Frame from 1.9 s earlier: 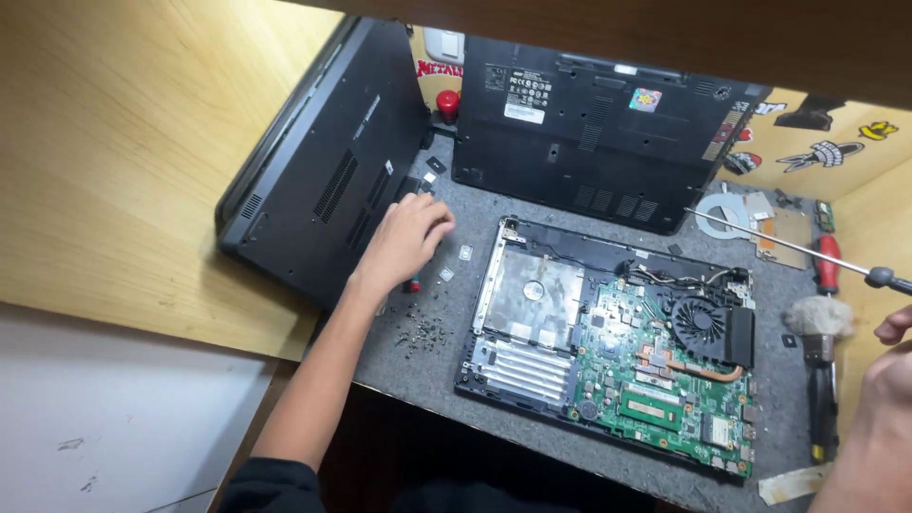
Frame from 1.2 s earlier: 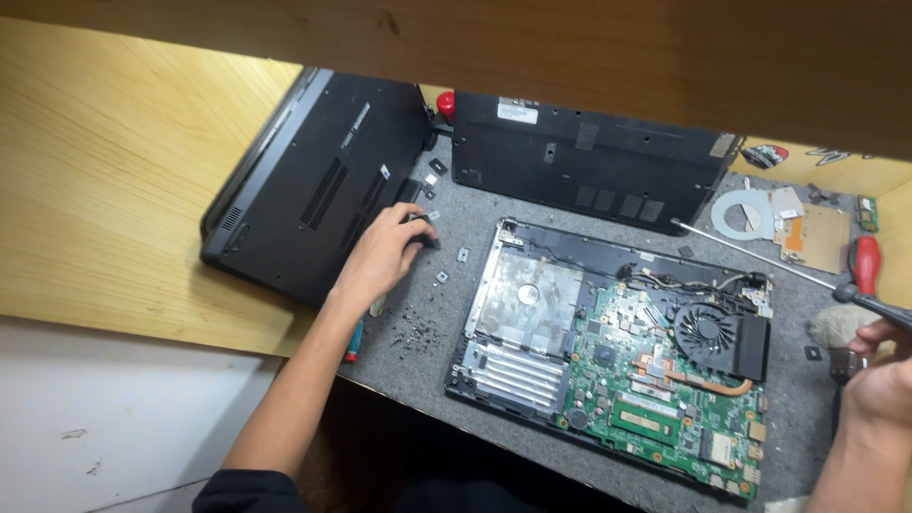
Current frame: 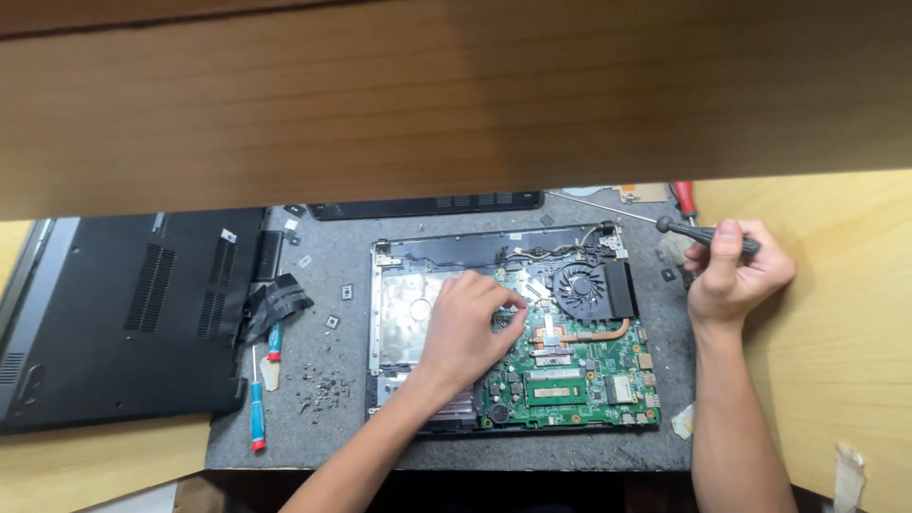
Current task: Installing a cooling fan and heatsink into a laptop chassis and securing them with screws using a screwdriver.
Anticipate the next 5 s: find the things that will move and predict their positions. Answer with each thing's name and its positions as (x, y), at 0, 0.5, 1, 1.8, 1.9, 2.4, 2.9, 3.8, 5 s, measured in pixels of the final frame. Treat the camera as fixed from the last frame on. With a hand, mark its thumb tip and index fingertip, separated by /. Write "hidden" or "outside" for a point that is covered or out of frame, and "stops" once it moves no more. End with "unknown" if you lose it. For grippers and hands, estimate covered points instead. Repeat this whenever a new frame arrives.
long black-handled screwdriver: (667, 225) (663, 224) (734, 255) hidden hidden hidden (718, 270) (698, 266) (716, 271)
left hand: (525, 313)/(521, 309) (574, 259)/(573, 256) (593, 248)/(585, 242) (522, 258)/(516, 255) (513, 265)/(508, 262) (506, 287)/(499, 285) (529, 305)/(520, 303) (595, 261)/(582, 263) (589, 266)/(586, 267)
right hand: (729, 222)/(708, 240) (720, 219)/(696, 237) (719, 235)/(699, 257) (724, 272)/(794, 250) (717, 264)/(774, 258) (717, 255)/(722, 281) (788, 262)/(769, 280) (769, 223)/(752, 262) (819, 242)/(784, 268)

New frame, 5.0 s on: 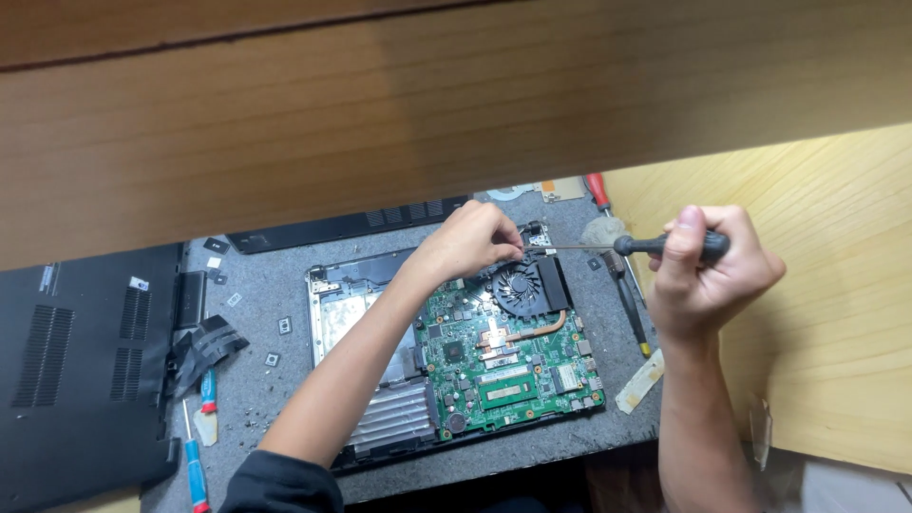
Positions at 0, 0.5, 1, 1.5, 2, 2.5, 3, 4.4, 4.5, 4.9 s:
long black-handled screwdriver: (626, 245) (653, 335) (539, 317) (531, 293) (534, 295) (537, 296) (540, 296) (546, 281) (552, 276) (644, 323)
left hand: (522, 257)/(520, 259) (506, 330)/(500, 322) (469, 355)/(468, 350) (468, 360)/(469, 349) (498, 332)/(507, 324) (496, 321)/(506, 298) (495, 329)/(511, 318) (504, 331)/(504, 330) (502, 334)/(500, 335) (473, 321)/(467, 301)
right hand: (698, 209)/(678, 235) (745, 339)/(712, 342) (564, 323)/(552, 284) (560, 294)/(508, 263) (521, 296)/(507, 268) (522, 292)/(510, 266) (521, 292)/(511, 267) (539, 289)/(536, 257) (561, 289)/(561, 259) (653, 333)/(692, 324)

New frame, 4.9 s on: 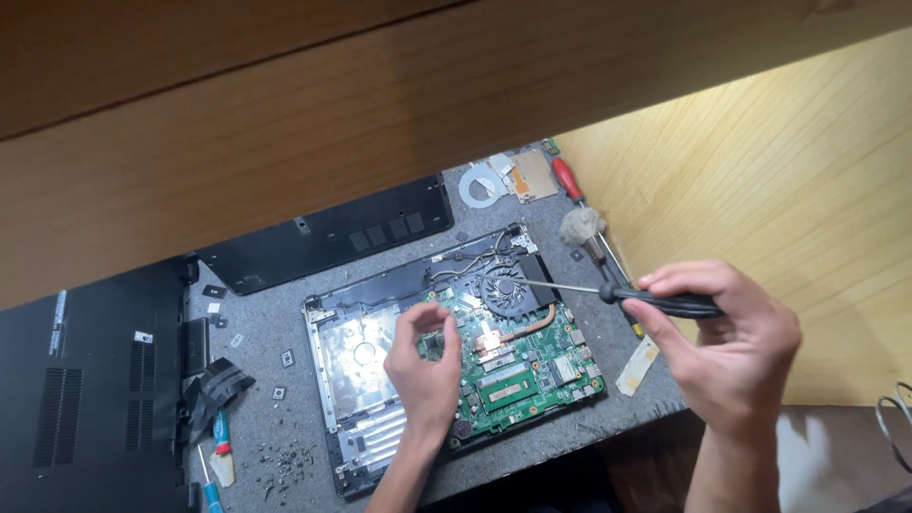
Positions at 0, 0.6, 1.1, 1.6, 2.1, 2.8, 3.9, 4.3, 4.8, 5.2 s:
long black-handled screwdriver: (610, 294) (552, 282) (525, 270) (525, 268) (526, 264) (506, 263) (511, 270) (532, 268) (537, 262) (501, 268)
left hand: (461, 321)/(452, 303) (500, 307)/(514, 299) (503, 309)/(512, 302) (500, 306)/(508, 303) (510, 317)/(511, 301) (505, 308)/(509, 305) (500, 307)/(509, 304) (496, 301)/(504, 302) (498, 318)/(503, 313) (501, 314)/(512, 309)
right hand: (620, 302)/(653, 287) (547, 269)/(578, 253) (515, 255)/(543, 240) (510, 256)/(541, 239) (482, 266)/(530, 262) (491, 289)/(487, 273) (493, 298)/(484, 291) (487, 294)/(494, 291) (487, 295)/(478, 289) (496, 272)/(495, 264)

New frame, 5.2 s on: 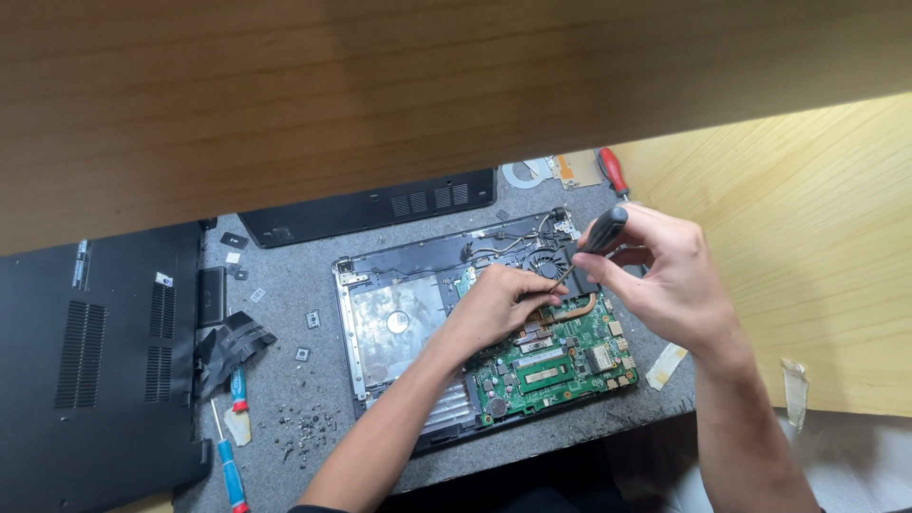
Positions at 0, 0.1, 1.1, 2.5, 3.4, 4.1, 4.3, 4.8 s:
long black-handled screwdriver: (584, 254) (585, 253) (595, 254) (593, 243) (580, 258) (561, 250) (563, 259) (569, 252)
left hand: (554, 301)/(567, 297) (555, 302)/(567, 298) (556, 294)/(574, 280) (567, 291)/(577, 284) (568, 295)/(573, 285) (555, 295)/(577, 295) (543, 301)/(579, 295) (552, 291)/(563, 292)
right hand: (578, 257)/(579, 249) (577, 257)/(579, 249) (586, 259)/(594, 248) (576, 255)/(576, 197) (550, 232)/(625, 248) (549, 269)/(557, 242) (564, 268)/(558, 252) (562, 266)/(552, 231)

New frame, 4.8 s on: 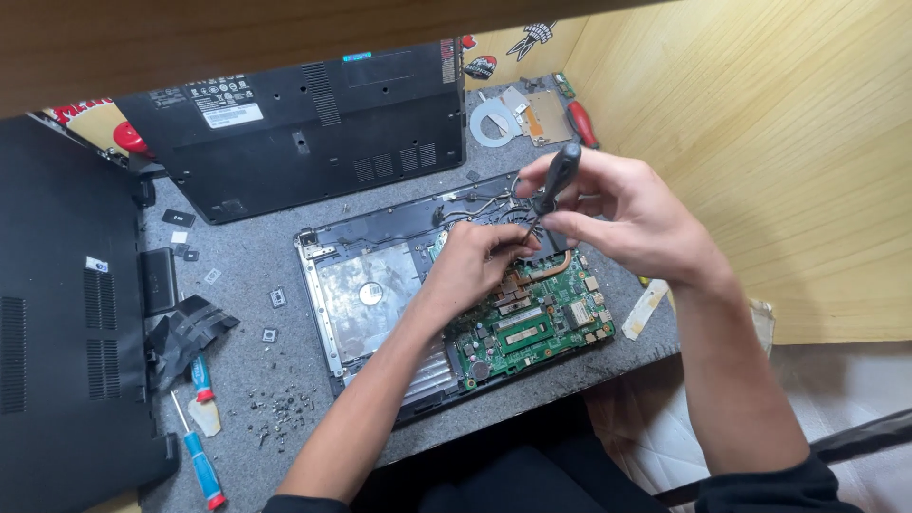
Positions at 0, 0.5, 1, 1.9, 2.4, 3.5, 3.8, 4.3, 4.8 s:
long black-handled screwdriver: (546, 205) (550, 203) (551, 212) (616, 218) (608, 236) (602, 247) stops
silver metal fan cover plate: (493, 124) (493, 124) (493, 124) (493, 124) (493, 124) (523, 125) (534, 232) (538, 240) (532, 239)
left hand: (529, 250)/(539, 250) (532, 252)/(546, 260) (532, 257)/(547, 259) (516, 270)/(517, 213) (516, 269)/(517, 215) (539, 136)/(515, 98) (548, 253)/(537, 197) (548, 258)/(536, 210) (541, 262)/(534, 222)
right hand: (539, 220)/(528, 184) (526, 208)/(545, 202) (527, 227)/(527, 209) (593, 208)/(589, 207) (589, 228)/(583, 221) (592, 245)/(592, 228) stops

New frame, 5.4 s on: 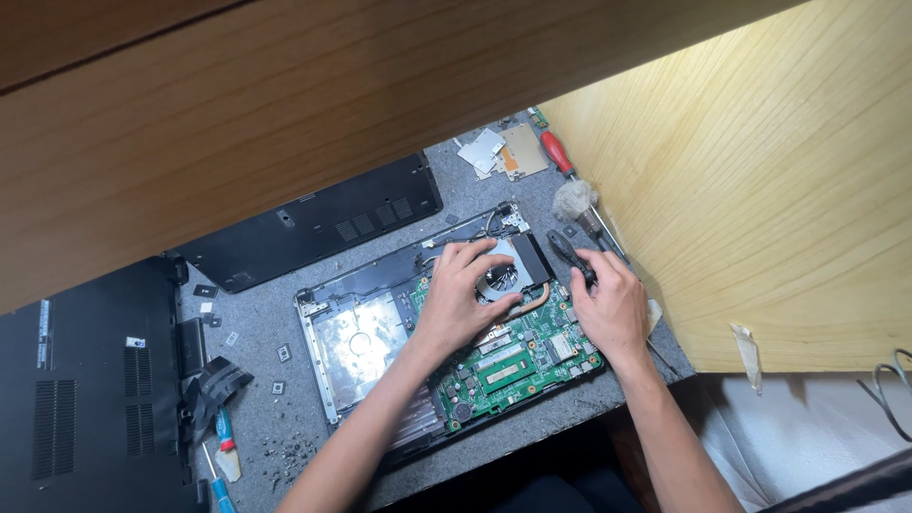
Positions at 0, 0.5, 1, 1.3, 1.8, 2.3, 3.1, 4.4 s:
long black-handled screwdriver: (587, 275) (589, 274) (588, 275) (587, 273) (586, 272) (585, 272) (586, 271) (551, 234)
left hand: (518, 300)/(512, 261) (506, 304)/(509, 256) (513, 305)/(514, 250) (503, 309)/(492, 235) (491, 300)/(487, 244) (487, 308)/(503, 260) (494, 310)/(510, 281) (539, 313)/(527, 264)
right hand: (575, 274)/(574, 256) (575, 274)/(574, 257) (575, 273)/(573, 257) (575, 274)/(573, 258) (574, 273)/(573, 258) (572, 273)/(573, 257) (571, 270)/(574, 253) (520, 243)/(541, 244)

